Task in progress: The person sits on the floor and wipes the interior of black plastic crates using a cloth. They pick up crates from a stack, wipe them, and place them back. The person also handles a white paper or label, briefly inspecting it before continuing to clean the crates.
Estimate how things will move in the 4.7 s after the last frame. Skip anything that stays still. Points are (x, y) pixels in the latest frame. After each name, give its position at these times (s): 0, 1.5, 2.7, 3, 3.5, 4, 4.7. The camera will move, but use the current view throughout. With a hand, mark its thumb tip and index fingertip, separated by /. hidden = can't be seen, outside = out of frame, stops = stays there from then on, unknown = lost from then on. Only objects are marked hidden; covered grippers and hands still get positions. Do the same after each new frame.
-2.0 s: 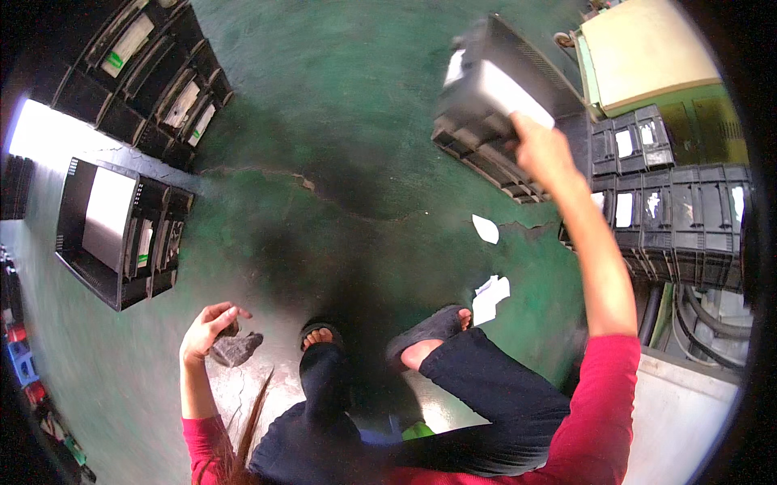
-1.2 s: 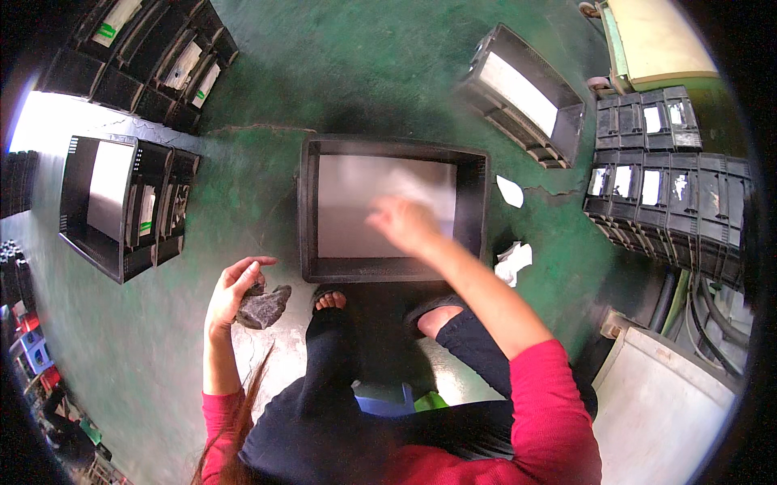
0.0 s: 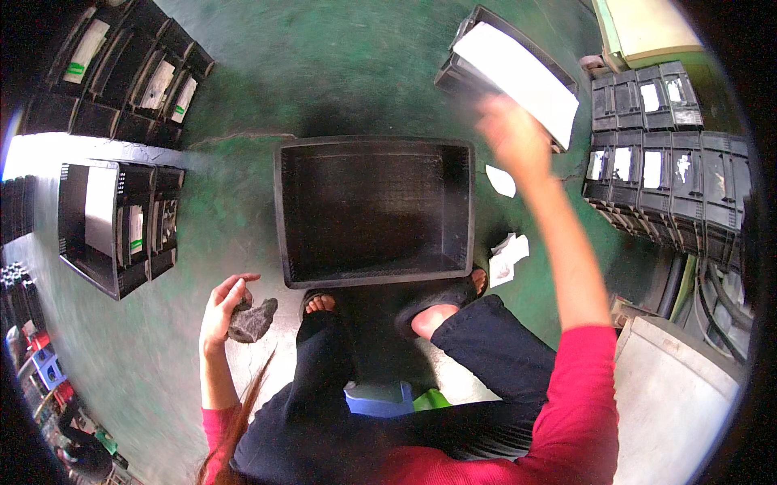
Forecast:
black plastic crate: (375, 212) (422, 208) (406, 288) (358, 225) (339, 250) stops
gray wiping cloth: (251, 320) (204, 311) (255, 284) (279, 272) (240, 310) (228, 298) (228, 297)
torn white label piece: hidden hidden (395, 330) (348, 258) (311, 291) (316, 291) (315, 286)
torn white label piece: hidden hidden (425, 331) (400, 239) (355, 252) (368, 243) (363, 250)
left hand: (243, 281)/(255, 278) (173, 314)/(192, 294) (400, 344)/(448, 300) (351, 229)/(283, 187) (289, 257)/(255, 241) (263, 255)/(262, 225) (266, 257)/(263, 226)
right hand: (486, 129)/(486, 114) (485, 253)/(466, 244) (341, 156)/(341, 163) (465, 60)/(467, 31) (316, 303)/(308, 291) (331, 292)/(291, 285) (342, 328)/(335, 322)

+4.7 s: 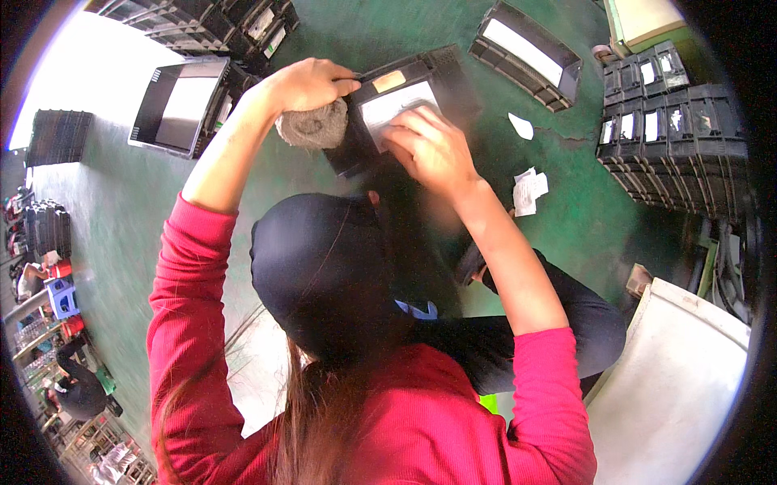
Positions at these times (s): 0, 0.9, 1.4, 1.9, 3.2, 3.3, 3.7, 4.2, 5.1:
black plastic crate: (398, 112) (396, 112) (393, 111) (396, 110) (416, 91) (416, 92) (412, 106) (404, 106) (411, 98)
gray wiping cloth: (312, 124) (328, 116) (336, 115) (335, 117) (349, 142) (349, 143) (332, 137) (332, 133) (340, 131)
torn white label piece: (379, 124) (388, 118) (390, 124) (385, 122) (395, 113) (406, 106) (539, 142) (520, 193) (527, 183)
torn white label piece: (415, 99) (425, 103) (422, 98) (427, 102) (424, 91) (423, 88) (425, 106) (405, 117) (427, 102)
left hand: (354, 87)/(351, 82) (364, 81)/(356, 77) (364, 76)/(357, 75) (373, 86)/(351, 72) (386, 95)/(392, 62) (383, 90)/(391, 62) (374, 86)/(385, 60) (351, 88)/(366, 61) (384, 82)/(386, 58)
right hand: (396, 144)/(391, 136) (401, 154)/(395, 147) (416, 128)/(424, 121) (399, 143)/(395, 138) (409, 140)/(410, 132) (425, 112)/(432, 109) (546, 145)/(546, 146) (513, 204)/(517, 202) (477, 95)/(474, 91)

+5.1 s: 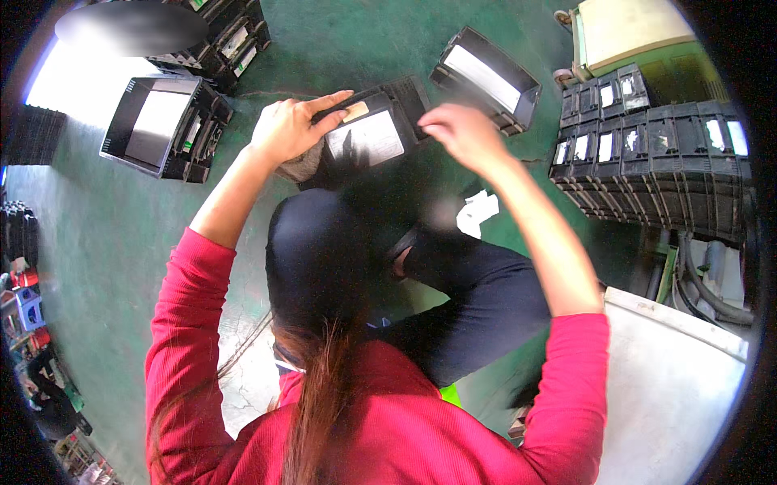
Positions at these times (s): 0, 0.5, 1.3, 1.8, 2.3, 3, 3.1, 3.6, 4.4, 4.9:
gray wiping cloth: (301, 161) (303, 163) (310, 162) (314, 163) (316, 162) stops
torn white label piece: (382, 136) (374, 136) (385, 138) (387, 137) (388, 137) (389, 141) (389, 141) (381, 137) (396, 143) (387, 141)
right hand: (430, 128)/(428, 123) (393, 124)/(392, 115) (418, 153)/(421, 150) (411, 152)/(417, 152) (417, 150)/(420, 155) (415, 153)/(421, 157) (416, 152)/(421, 157) (420, 141)/(425, 144) (428, 145)/(429, 154) (409, 151)/(418, 156)

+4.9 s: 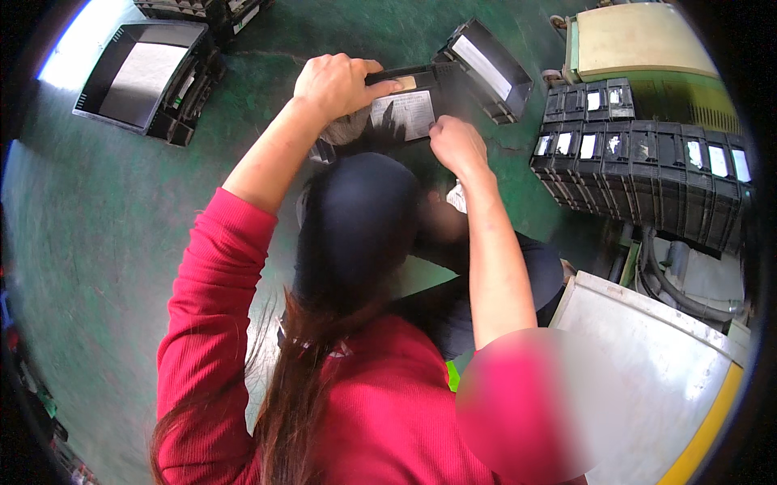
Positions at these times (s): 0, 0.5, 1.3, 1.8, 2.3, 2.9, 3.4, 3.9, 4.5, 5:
black plastic crate: (401, 109) (400, 110) (395, 114) (377, 119) (364, 116) (369, 112) (372, 75) (408, 116) (386, 127) (397, 133)
gray wiping cloth: (345, 126) (340, 124) (336, 131) (317, 140) (299, 142) (303, 134) (390, 135) (417, 188) (515, 100) (388, 128)
torn white label piece: (419, 115) (454, 97) (457, 136) (485, 161) (462, 194) (458, 191) (475, 183) stops
pointed white paper scrap: hidden hidden (454, 135) (483, 161) (464, 190) (462, 187) (478, 183) (478, 183) (478, 183) hidden
left hand: (399, 87)/(374, 68) (394, 86)/(367, 66) (348, 98)/(337, 75) (329, 94)/(318, 75) (316, 87)/(309, 69) (333, 84)/(313, 78) (395, 128)/(379, 116) (434, 169)/(423, 173) (354, 79)/(338, 61) (345, 93)/(338, 77)
right hand: (433, 128)/(437, 134) (466, 115)/(471, 123) (456, 141)/(459, 147) (478, 165)/(477, 170) (453, 205)/(454, 212) (451, 204)/(457, 220) (436, 145)/(424, 144) (452, 148)/(463, 142) (533, 98)/(525, 93) (384, 129)/(391, 117)

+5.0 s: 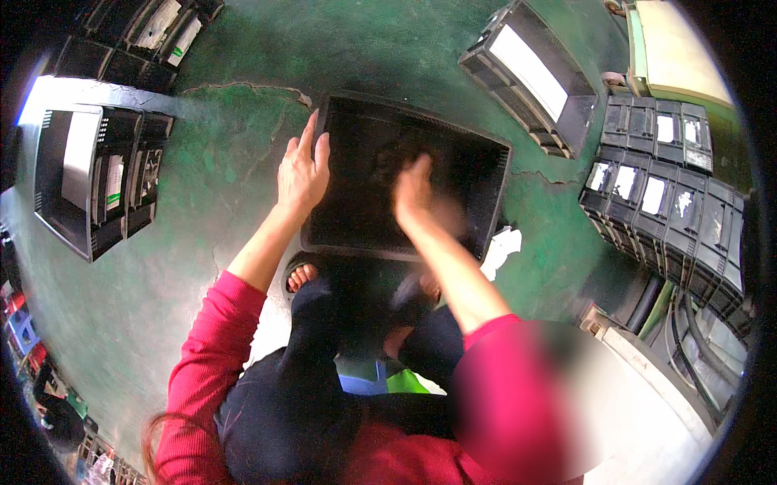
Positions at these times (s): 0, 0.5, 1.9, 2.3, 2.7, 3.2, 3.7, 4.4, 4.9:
gray wiping cloth: (398, 164) (461, 169) (359, 122) (335, 199) (430, 176) (411, 142) (357, 118) (429, 237) (440, 238)
right hand: (391, 166)/(402, 147) (445, 160)/(452, 154) (349, 140)/(348, 129) (350, 195)/(343, 190) (418, 180)/(421, 172) (405, 138)/(418, 132) (345, 136)/(349, 120) (420, 236)/(424, 235) (429, 244)/(433, 245)

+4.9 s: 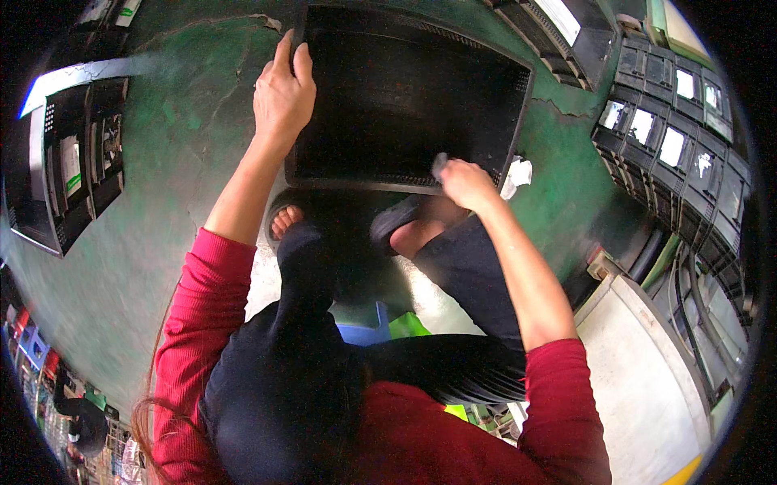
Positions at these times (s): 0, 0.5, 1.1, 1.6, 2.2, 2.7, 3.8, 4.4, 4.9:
gray wiping cloth: (442, 167) (468, 76) (480, 92) (333, 30) (498, 74) (335, 63) (484, 29) (323, 136) (497, 188)
left hand: (302, 48)/(288, 32) (307, 49)/(291, 32) (308, 50)/(290, 34) (306, 51)/(293, 36) (312, 44)/(296, 30) (301, 42)/(294, 30) (299, 44)/(298, 33) (299, 34)/(318, 34) (327, 43)/(309, 37)
right hand: (429, 174)/(434, 176) (468, 91)/(477, 93) (490, 108)/(490, 107) (368, 64)/(372, 58) (471, 89)/(476, 90) (318, 90)/(316, 66) (489, 12)/(488, 10) (287, 156)/(284, 152) (508, 164)/(515, 157)

